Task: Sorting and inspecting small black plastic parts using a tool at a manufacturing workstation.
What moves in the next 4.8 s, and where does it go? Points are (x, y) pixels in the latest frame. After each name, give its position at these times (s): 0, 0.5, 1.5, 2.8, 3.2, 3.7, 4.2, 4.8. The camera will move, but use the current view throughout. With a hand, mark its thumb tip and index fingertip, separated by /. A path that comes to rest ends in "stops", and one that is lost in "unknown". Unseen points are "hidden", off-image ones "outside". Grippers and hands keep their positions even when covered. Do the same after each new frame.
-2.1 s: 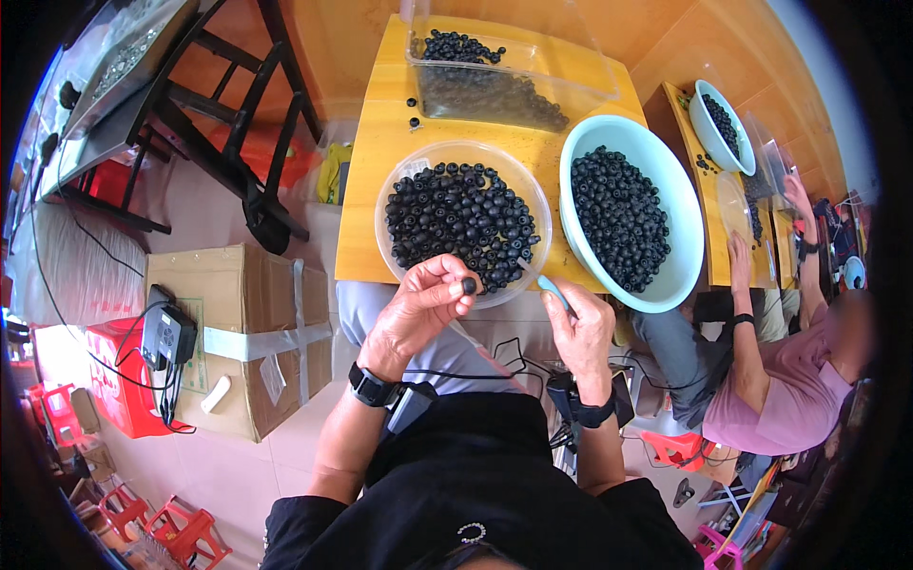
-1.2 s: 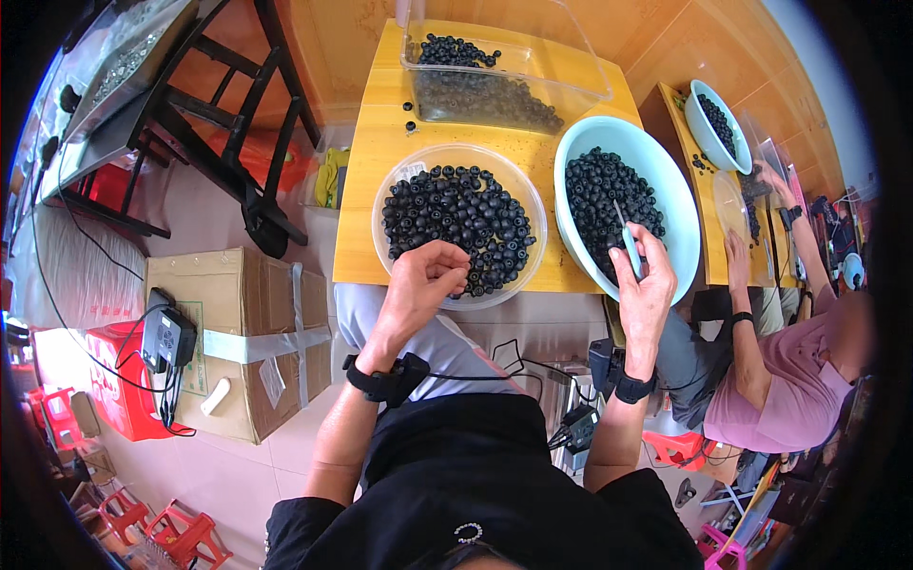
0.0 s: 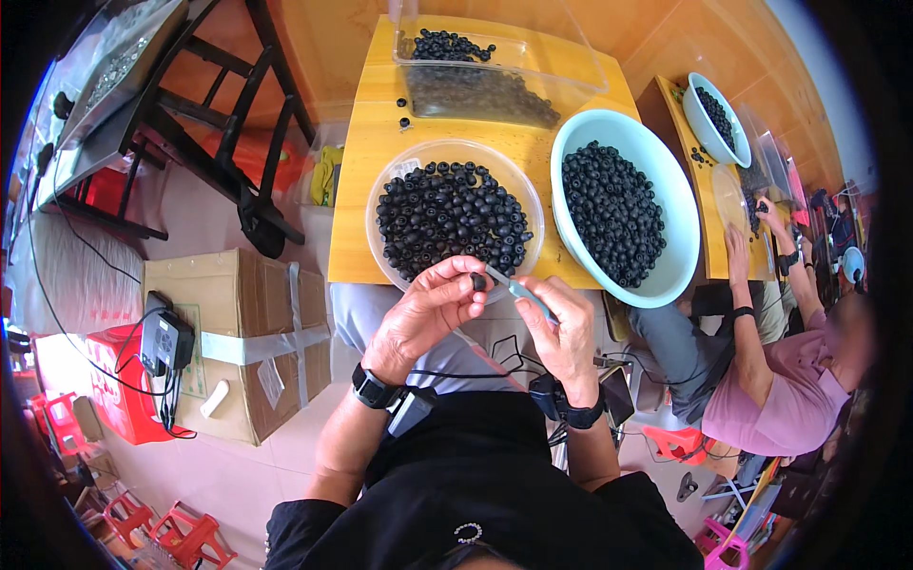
small knife with teal handle: (519, 291) (500, 304) (516, 306) (620, 251) (517, 299) (483, 309) (489, 307) (531, 289)
black plastic bead: (478, 282) (479, 288) (487, 302) hidden hidden hidden hidden hidden
black plastic bead: hidden hidden hidden (438, 239) (459, 283) (464, 293) stops
left hand: (463, 281)/(477, 265) (462, 290)/(476, 275) (476, 300)/(483, 282) (437, 246)/(440, 227) (445, 285)/(453, 268) (445, 296)/(461, 280) (449, 296)/(461, 281) (452, 295)/(462, 282)
right hand: (518, 301)/(520, 284) (498, 315)/(503, 296) (500, 320)/(507, 292) (607, 259)/(614, 249) (514, 307)/(515, 285) (485, 322)/(491, 302) (490, 318)/(496, 298) (531, 299)/(535, 288)

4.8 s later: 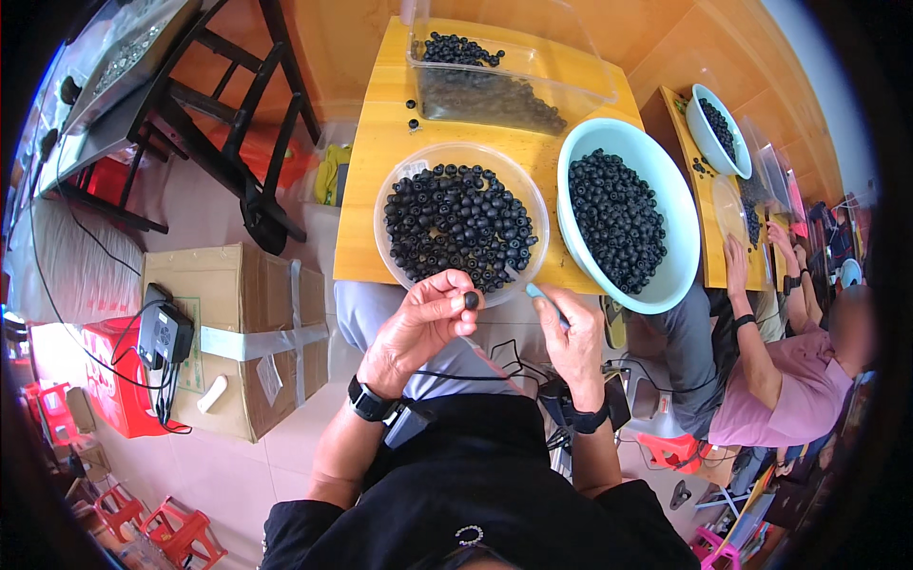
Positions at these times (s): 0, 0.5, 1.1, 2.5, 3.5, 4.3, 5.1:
small knife with teal handle: (535, 292) (524, 308) (505, 322) (513, 306) (647, 261) (643, 263) (511, 296)
black plastic bead: (471, 299) (480, 311) (478, 306) (492, 341) hidden hidden hidden
black plastic bead: hidden hidden hidden hidden (426, 243) hidden (468, 280)
left hand: (458, 296)/(468, 282) (470, 309)/(478, 292) (462, 307)/(471, 295) (485, 342)/(489, 315) (426, 251)/(427, 239) (424, 240)/(422, 230) (453, 282)/(463, 265)
right hand: (535, 302)/(539, 291) (511, 323)/(515, 297) (500, 337)/(514, 317) (491, 329)/(489, 326) (621, 266)/(626, 251) (620, 261)/(619, 257) (514, 307)/(513, 287)

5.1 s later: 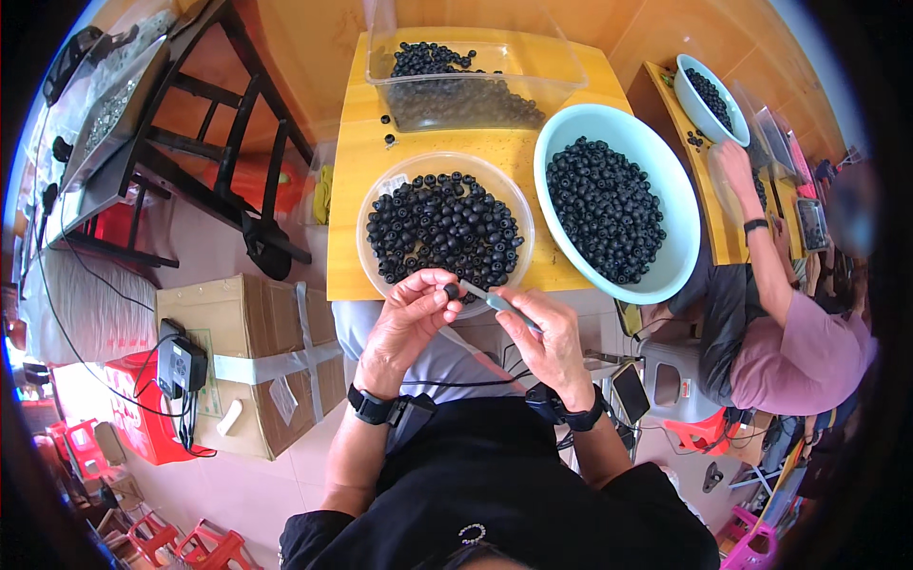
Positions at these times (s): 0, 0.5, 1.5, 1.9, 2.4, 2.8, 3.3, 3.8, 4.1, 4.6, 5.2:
small knife with teal handle: (496, 302) (481, 309) (509, 305) (496, 301) (505, 320) (635, 243) (630, 254) (631, 258) (620, 264) (550, 291) (519, 304)
black plastic bead: (452, 291) (462, 295) (460, 306) (474, 321) (495, 328) hidden hidden hidden hidden hidden hidden
left hand: (437, 294)/(446, 276) (447, 299)/(454, 283) (447, 306)/(451, 296) (467, 323)/(462, 307) (482, 331)/(480, 319) (422, 276)/(420, 263) (447, 261)/(458, 240) (441, 262)/(443, 249) (440, 275)/(448, 261) (435, 288)/(450, 263) (435, 290)/(440, 271)
right hand: (500, 313)/(498, 292) (485, 324)/(485, 298) (503, 318)/(507, 292) (473, 325)/(472, 315) (487, 347)/(489, 322) (610, 250)/(624, 225) (602, 256)/(605, 246) (602, 255)/(604, 248) (596, 265)/(596, 260) (531, 296)/(532, 286) (504, 314)/(511, 301)

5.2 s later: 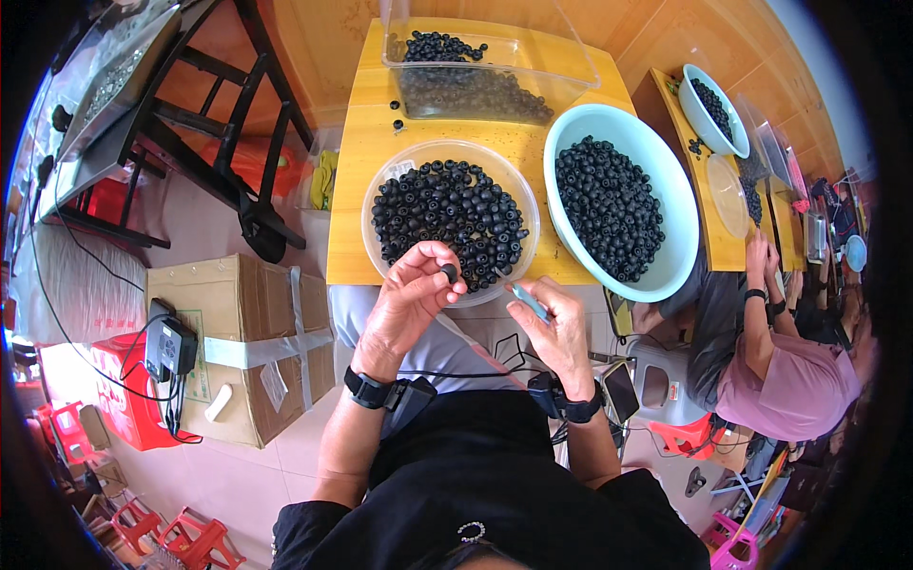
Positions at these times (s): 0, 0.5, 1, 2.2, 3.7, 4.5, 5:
small knife with teal handle: (522, 295) (495, 296) (487, 300) (504, 299) (636, 252) (497, 297) (495, 297)
black plastic bead: (448, 272) (461, 283) (464, 286) (477, 314) hidden hidden hidden
black plastic bead: hidden hidden hidden hidden (463, 251) (474, 271) (476, 281)
left hand: (442, 276)/(448, 257) (452, 288)/(457, 270) (454, 292)/(457, 276) (475, 322)/(472, 299) (469, 258)/(466, 248) (458, 269)/(469, 256) (460, 282)/(469, 271)
right hand: (508, 304)/(514, 291) (494, 307)/(496, 291) (486, 312)/(493, 294) (480, 321)/(482, 308) (607, 251)/(607, 242) (499, 309)/(502, 287) (496, 309)/(501, 290)

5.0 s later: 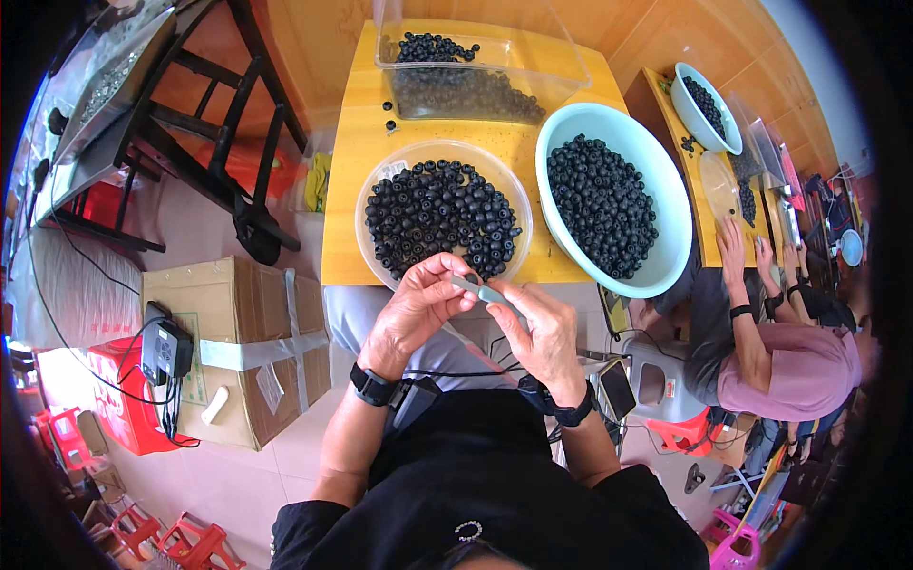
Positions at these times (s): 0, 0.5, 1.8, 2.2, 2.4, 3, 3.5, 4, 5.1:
small knife with teal handle: (489, 295) (494, 298) (618, 223) (618, 255) (594, 262) (484, 287) (485, 288) (523, 278) (523, 280)
black plastic bead: hidden hidden hidden (462, 236) (463, 244) (464, 272) (464, 275) (461, 287) (471, 300)
left hand: (454, 281)/(463, 269) (455, 286)/(464, 274) (466, 254)/(466, 240) (463, 242)/(462, 231) (471, 245)/(467, 231) (448, 277)/(458, 262) (447, 279)/(456, 266) (448, 285)/(456, 277) (459, 300)/(459, 286)
right hand: (490, 308)/(495, 288) (492, 308)/(499, 286) (604, 231)/(620, 204) (606, 257)/(611, 243) (580, 263)/(585, 251) (482, 300)/(490, 282) (482, 302)/(491, 282) (521, 289)/(528, 278) (513, 295)/(523, 275)

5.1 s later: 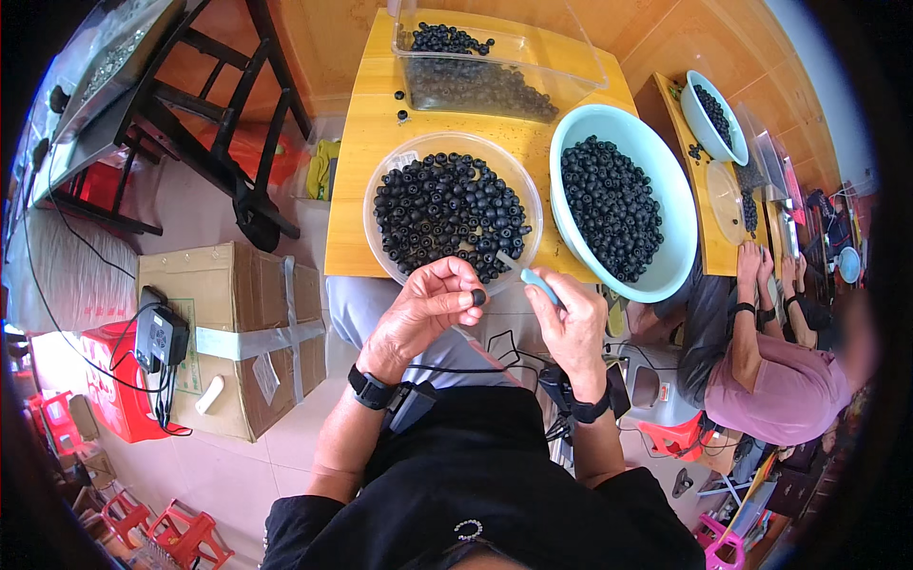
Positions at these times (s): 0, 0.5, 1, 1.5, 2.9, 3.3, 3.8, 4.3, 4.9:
small knife with teal handle: (531, 278) (508, 311) (624, 232) (624, 246) (505, 296) (508, 297) (544, 284) (513, 316) (611, 224)
black plastic bead: hidden hidden hidden (481, 265) (484, 280) (484, 282) (478, 289) hidden hidden
left hand: (467, 297)/(466, 281) (490, 310)/(495, 289) (469, 262)/(474, 249) (482, 272)/(487, 253) (466, 281)/(478, 267) (469, 282)/(482, 271) (463, 287)/(473, 276) (494, 311)/(495, 295) (478, 247)/(482, 233)
right hand: (520, 293)/(530, 273) (503, 321)/(504, 302) (600, 235)/(614, 212) (600, 246)/(603, 236) (505, 309)/(511, 287) (507, 309)/(514, 287) (544, 295)/(550, 280) (502, 328)/(505, 312) (601, 233)/(612, 216)

